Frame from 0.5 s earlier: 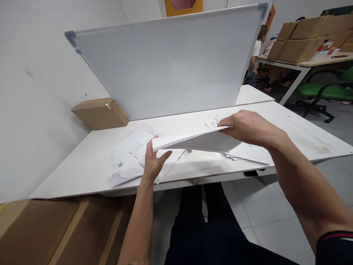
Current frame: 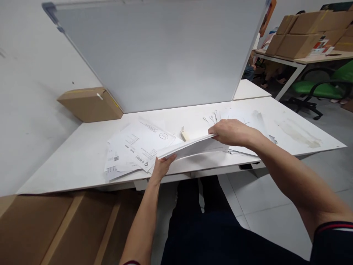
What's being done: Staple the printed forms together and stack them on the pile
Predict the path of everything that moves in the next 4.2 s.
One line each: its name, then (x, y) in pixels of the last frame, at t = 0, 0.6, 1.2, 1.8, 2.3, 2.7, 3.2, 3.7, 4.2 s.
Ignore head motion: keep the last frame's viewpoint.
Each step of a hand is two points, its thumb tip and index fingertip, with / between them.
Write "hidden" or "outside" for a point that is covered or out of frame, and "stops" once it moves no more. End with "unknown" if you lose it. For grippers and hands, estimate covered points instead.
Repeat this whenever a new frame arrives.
set of white printed forms: (193, 147) (209, 148) (227, 170) (224, 165) (234, 147) (242, 132) stops
printed forms with round stamp: (149, 144) (149, 144) (149, 144) (149, 144) (149, 144) (149, 144) (138, 143) (155, 144) (152, 146)
left hand: (176, 155)/(176, 152) (176, 154)/(177, 156) (183, 147)/(186, 139) (182, 149)/(187, 140) (179, 154)/(180, 148) (162, 154)/(158, 151) (143, 162)/(146, 161) (154, 160)/(154, 155) (154, 152)/(156, 154)
right hand: (218, 136)/(219, 141) (229, 135)/(234, 141) (239, 166)/(237, 170) (237, 161)/(234, 165) unknown

